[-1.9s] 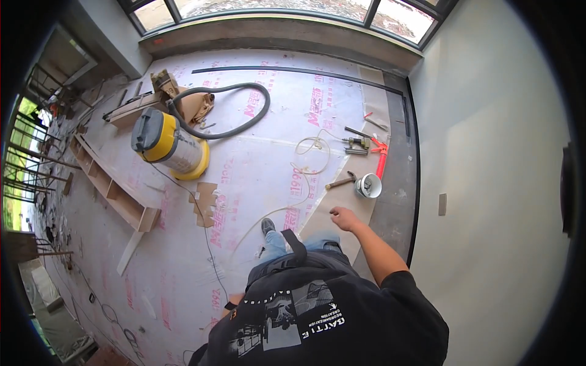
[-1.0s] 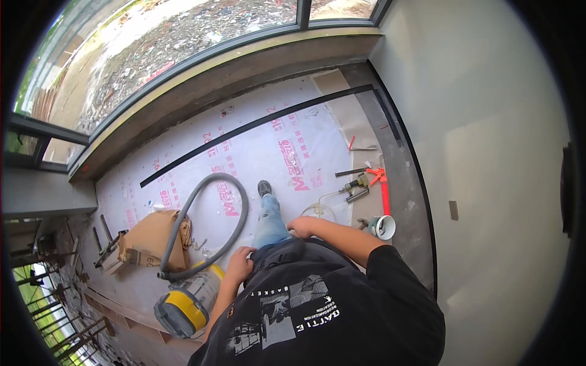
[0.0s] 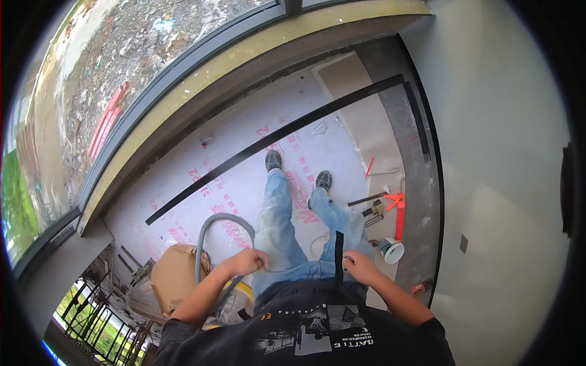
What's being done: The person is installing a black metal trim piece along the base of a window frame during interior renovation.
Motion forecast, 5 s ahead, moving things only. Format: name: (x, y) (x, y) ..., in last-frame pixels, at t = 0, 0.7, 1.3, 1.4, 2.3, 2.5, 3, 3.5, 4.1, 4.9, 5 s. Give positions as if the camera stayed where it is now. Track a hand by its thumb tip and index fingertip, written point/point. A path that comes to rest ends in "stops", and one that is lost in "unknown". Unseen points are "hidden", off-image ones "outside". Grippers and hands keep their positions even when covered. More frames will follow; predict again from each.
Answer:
long black metal trim strip: (255, 148) (274, 137) (267, 131) (273, 125) (282, 90) (272, 82) (276, 80) (282, 79) stops
left hand: (257, 259)/(264, 261) (252, 153)/(248, 143) (235, 160)/(231, 153) (232, 160)/(228, 153) (220, 124)/(218, 123) (216, 114)/(214, 114) (226, 113)/(223, 113) (232, 110)/(230, 109) stops
right hand: (346, 263)/(346, 259) (363, 154)/(365, 149) (353, 131)/(356, 125) (354, 123)/(358, 117) (341, 59)/(352, 60) (337, 52)/(347, 51) (340, 47)/(349, 47) (345, 46)/(352, 47) stops

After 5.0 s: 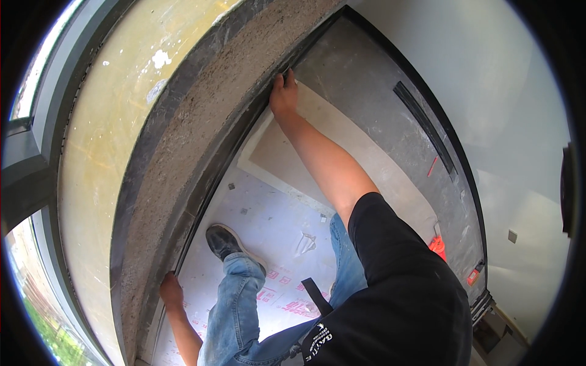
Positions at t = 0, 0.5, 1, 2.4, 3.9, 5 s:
left hand: (174, 278)/(172, 274) (180, 272)/(178, 269) (181, 267)/(178, 264) (176, 275)/(173, 272) (180, 266)/(178, 265) (177, 258)/(177, 256)
right hand: (278, 75)/(290, 69) (278, 76)/(290, 69) (268, 82)/(288, 71) (266, 86)/(286, 74) (267, 80)/(287, 71) (276, 74)/(289, 67)

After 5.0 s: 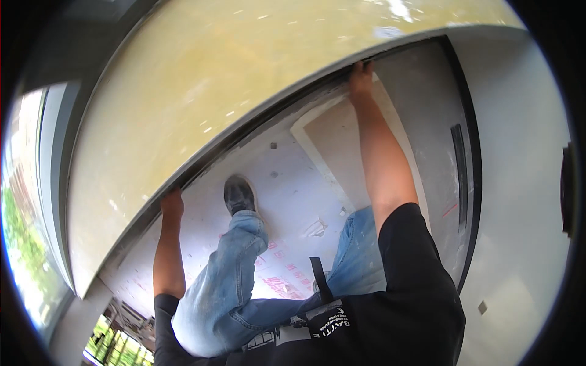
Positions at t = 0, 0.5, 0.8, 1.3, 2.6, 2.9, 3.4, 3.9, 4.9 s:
long black metal trim strip: (233, 140) (236, 128) (221, 147) (209, 144) (213, 146) (237, 134) (232, 127) (162, 148) (162, 148)
left hand: (178, 194)/(178, 192) (168, 195)/(164, 192) (184, 208)/(177, 201) (169, 196)/(159, 188) (148, 204)/(144, 199) (180, 192)/(175, 186) (171, 183)/(175, 176) (175, 203)/(178, 197) (167, 343)/(157, 323)
right hand: (355, 60)/(368, 59) (356, 62)/(355, 51) (361, 63)/(366, 52) (358, 64)/(362, 52) (322, 61)/(326, 56) (345, 70)/(351, 62) (342, 100)/(354, 88) (369, 216)/(376, 203) (274, 198)/(271, 187)

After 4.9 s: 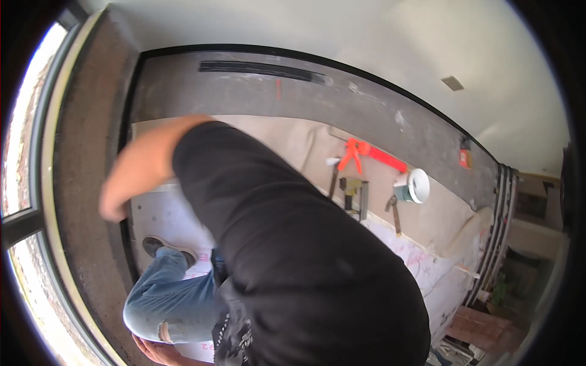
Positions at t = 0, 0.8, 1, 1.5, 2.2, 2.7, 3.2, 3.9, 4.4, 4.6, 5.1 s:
long black metal trim strip: (127, 249) (127, 249) (127, 249) (127, 249) (127, 249) (127, 249) (127, 249) (156, 314) (156, 244) stops
left hand: (139, 329)/(135, 321) (191, 331)/(182, 327) (187, 329)/(178, 322) (247, 303)/(246, 300) (232, 328)/(230, 325) (185, 339)/(184, 337) (177, 346)/(179, 346) (169, 343)/(171, 344) (174, 342)/(174, 343) (186, 336)/(184, 336) (188, 324)/(186, 321)
right hand: (129, 200)/(127, 197) (197, 177)/(190, 166) (229, 160)/(226, 146) (218, 159)/(215, 148) (146, 249)/(138, 243) (132, 361)/(125, 364) (141, 362)/(128, 363) (139, 361)/(127, 362) (142, 363)/(129, 365) (143, 362)/(130, 365) (138, 364)/outside

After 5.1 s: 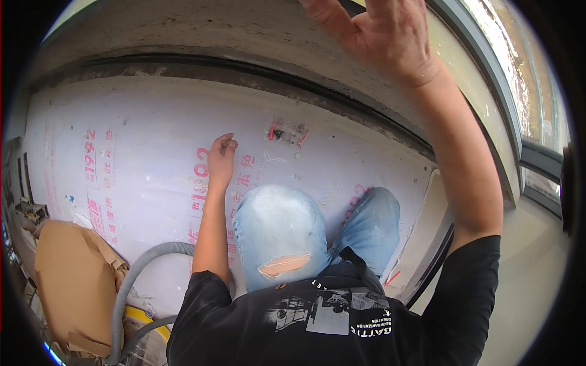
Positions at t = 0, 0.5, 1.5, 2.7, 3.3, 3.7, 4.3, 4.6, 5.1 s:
long black metal trim strip: (314, 89) (314, 89) (310, 101) (292, 89) (281, 82) (266, 82) (303, 95) (296, 88) (297, 86)
left hand: (231, 146)/(231, 136) (252, 143)/(252, 136) (226, 85)/(229, 78) (224, 73)/(216, 67) (213, 74)/(209, 66) (195, 75)/(190, 67) (215, 71)/(211, 66) (204, 67)/(200, 60) (218, 63)/(213, 60)
right hand: outside (383, 206)/(393, 199) (391, 140)/(393, 134) (365, 118)/(363, 114) (369, 122)/(368, 118) (355, 117)/(355, 113) (361, 122)/(366, 115) (342, 117)/(352, 103) (344, 110)/(346, 103)

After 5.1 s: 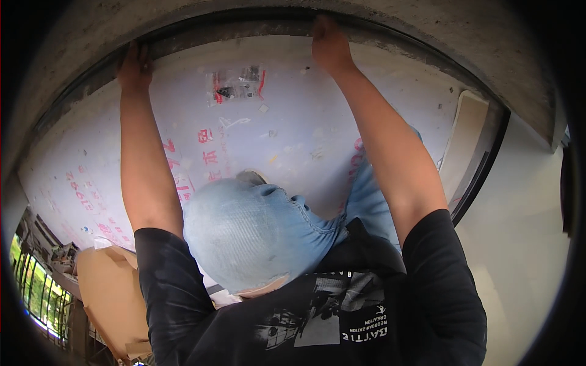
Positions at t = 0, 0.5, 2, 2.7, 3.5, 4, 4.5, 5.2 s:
long black metal trim strip: (256, 15) (258, 15) (257, 21) (269, 23) (237, 31) (268, 22) (263, 18) (263, 18)
left hand: (134, 44)/(132, 42) (143, 51)/(135, 42) (158, 50)/(156, 42) (132, 54)/(122, 54) (148, 45)/(132, 52) (130, 57)/(126, 51) (149, 79)/(136, 74) (242, 126)/(239, 121)
right hand: (316, 27)/(318, 16) (320, 23)/(326, 14) (315, 15)/(313, 17) (396, 34)/(388, 34) (382, 41)/(380, 37) (384, 41)/(384, 39) (393, 72)/(401, 62) (402, 116)/(405, 109)

